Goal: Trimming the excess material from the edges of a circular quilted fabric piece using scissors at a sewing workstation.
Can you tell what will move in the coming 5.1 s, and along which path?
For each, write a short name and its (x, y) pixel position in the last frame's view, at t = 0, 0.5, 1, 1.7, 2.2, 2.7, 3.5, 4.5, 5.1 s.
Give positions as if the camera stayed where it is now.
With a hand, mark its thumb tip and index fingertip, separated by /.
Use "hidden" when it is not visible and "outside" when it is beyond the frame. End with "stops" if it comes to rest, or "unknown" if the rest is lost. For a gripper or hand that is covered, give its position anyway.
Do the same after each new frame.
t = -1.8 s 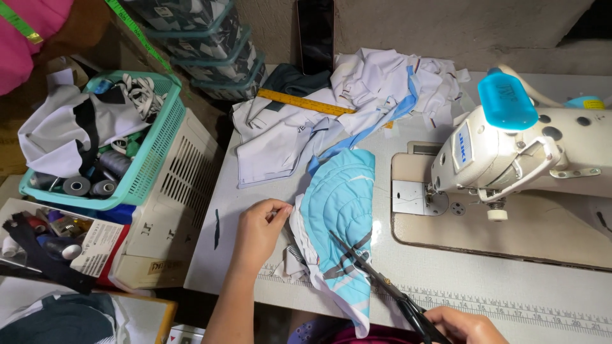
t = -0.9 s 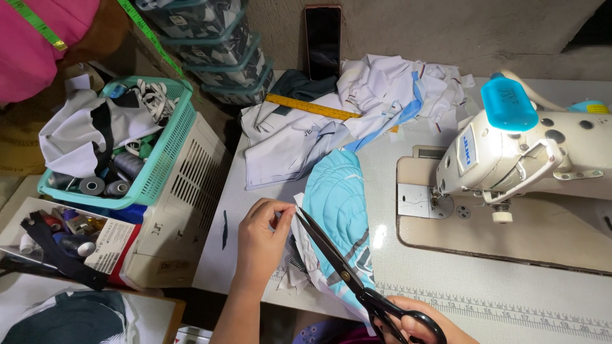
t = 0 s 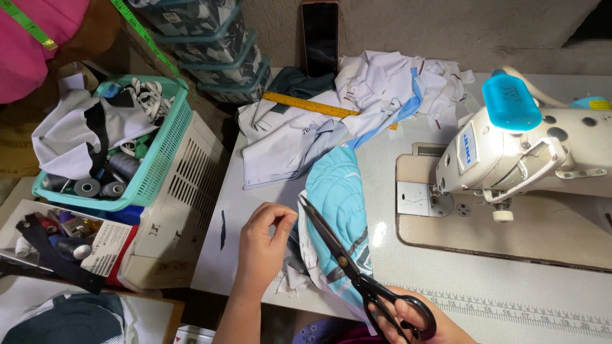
black tailor's scissors: (342, 261) (428, 284) (437, 295) (433, 266) (444, 272) (603, 274) (592, 218) stops
round turquoise quilted fabric: (338, 223) (318, 235) (342, 243) (347, 242) (347, 242) (347, 242) (357, 251) (395, 251) (399, 254)
left hand: (290, 218)/(293, 222) (364, 209)/(367, 214) (381, 209)/(382, 214) (390, 218)/(390, 222) (363, 220)/(364, 218) (236, 327)/(234, 300) (314, 236)/(312, 214) (398, 264)/(382, 215) (410, 236)/(411, 205)
right hand: (398, 299)/(366, 313) (458, 340)/(450, 341) outside (472, 312)/(445, 321) outside/(486, 316) (604, 334)/outside (516, 279)/(514, 252) (405, 258)/(408, 217) (399, 257)/(409, 218)

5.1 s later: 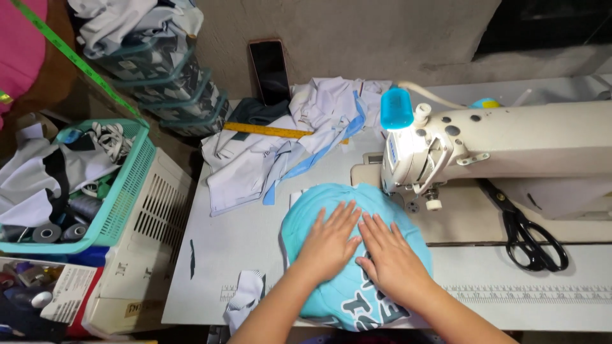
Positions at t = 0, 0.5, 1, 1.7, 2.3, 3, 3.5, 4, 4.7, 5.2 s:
round turquoise quilted fabric: (356, 256) (344, 259) (335, 269) (331, 266) (331, 263) (382, 267) (389, 273) (393, 273) (361, 271) (361, 272)
white fabric scrap with dark stripes: (245, 298) (245, 298) (245, 298) (245, 298) (245, 298) (251, 294) (271, 201) (282, 156) stops
left hand: (361, 237)/(360, 209) (330, 224)/(320, 199) (369, 246)/(359, 214) (362, 238)/(347, 202) (347, 341)/(354, 293) (273, 292)/(250, 255) (268, 201)/(272, 190) (322, 255)/(326, 241) (358, 280)/(355, 240) (331, 230)/(329, 222)
right hand: (357, 260)/(360, 222) (410, 265)/(421, 231) (400, 271)/(402, 243) (409, 251)/(416, 231) (384, 339)/(369, 273) (414, 284)/(404, 268) (432, 294)/(423, 279) (442, 302)/(437, 280) (386, 293)/(389, 249) (384, 295)/(385, 249)

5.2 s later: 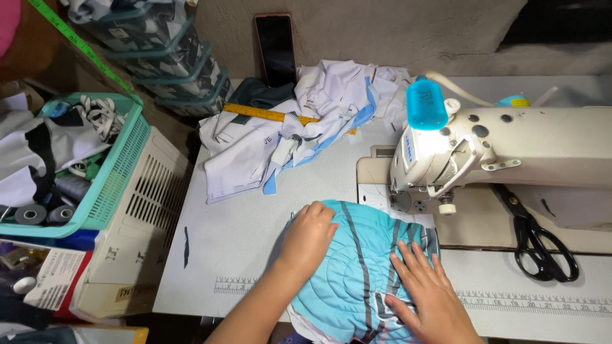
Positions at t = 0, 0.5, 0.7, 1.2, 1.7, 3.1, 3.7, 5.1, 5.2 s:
black tailor's scissors: (514, 203) (516, 204) (517, 207) (435, 278) (404, 250) (536, 231) (518, 196) stops
round turquoise quilted fabric: (363, 271) (369, 274) (369, 275) (366, 272) (363, 270) (359, 271) (346, 268) (339, 254) (338, 255)
left hand: (334, 226)/(333, 217) (329, 210)/(326, 215) (328, 210)/(326, 213) (324, 207)/(325, 202) (331, 204)/(333, 201) outside/(279, 328) (317, 310)/(289, 257) (381, 328)/(384, 288) (378, 323)/(380, 290)
right hand: (386, 297)/(391, 250) (531, 255)/(553, 239) (525, 262)/(547, 247) (487, 338)/(480, 294) (443, 304)/(447, 272) (551, 288)/(563, 267) (528, 244)/(532, 226) (396, 339)/(397, 269) (386, 334)/(377, 275)

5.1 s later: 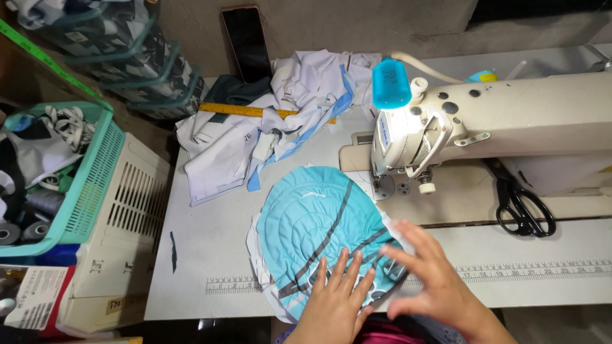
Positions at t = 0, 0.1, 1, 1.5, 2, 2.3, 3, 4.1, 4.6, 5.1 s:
round turquoise quilted fabric: (327, 241) (326, 242) (333, 242) (332, 243) (334, 239) (352, 248) (301, 250) (308, 250) (311, 255) (335, 251)
left hand: (374, 309)/(374, 269) (370, 304)/(371, 273) (272, 272)/(280, 268) (299, 279)/(294, 264) (304, 285)/(302, 287) (342, 341)/(344, 301) (317, 262)/(311, 234) (343, 203)/(337, 173) (369, 264)/(350, 216) (376, 285)/(389, 242)
right hand: (388, 318)/(384, 249) (379, 314)/(366, 258) (387, 242)/(381, 237) (383, 247)/(384, 247) (395, 242)/(393, 250) (424, 245)/(420, 235) (387, 270)/(380, 251) (397, 242)/(401, 226) (389, 274)/(384, 251) (407, 224)/(415, 225)

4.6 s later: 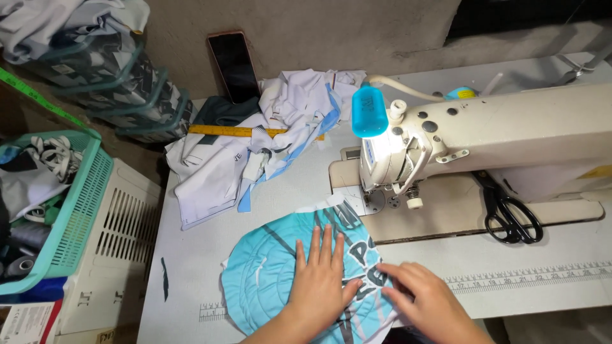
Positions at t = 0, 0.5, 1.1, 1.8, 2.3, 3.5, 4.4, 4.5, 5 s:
round turquoise quilted fabric: (304, 275) (328, 270) (327, 266) (314, 246) (311, 246) (310, 252) (317, 250) (315, 249) (320, 252)
left hand: (362, 281)/(340, 233) (369, 304)/(380, 258) (349, 275)/(343, 234) (346, 245)/(352, 206) (356, 236)/(353, 194) (366, 232)/(373, 215) (322, 185)/(319, 164) (333, 210)/(337, 189) (359, 230)/(357, 200)
right hand: (383, 291)/(377, 267) (398, 239)/(406, 239) (504, 234)/(513, 214) (373, 291)/(368, 261) (369, 279)/(365, 251) (357, 275)/(359, 239) (359, 272)/(357, 239) (360, 275)/(359, 241) (358, 277)/(360, 233)

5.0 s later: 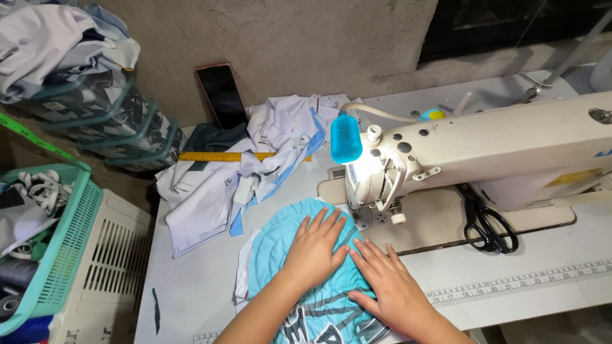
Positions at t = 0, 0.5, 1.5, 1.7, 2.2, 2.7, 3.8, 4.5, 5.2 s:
left hand: (347, 247)/(344, 218) (351, 237)/(348, 207) (347, 231)/(345, 198) (347, 241)/(345, 206) (347, 242)/(343, 206) (335, 244)/(339, 211) stops
right hand: (348, 295)/(348, 250) (347, 285)/(353, 244) (371, 298)/(374, 266) (357, 305)/(365, 267) (368, 299)/(363, 273) outside/(331, 299) stops

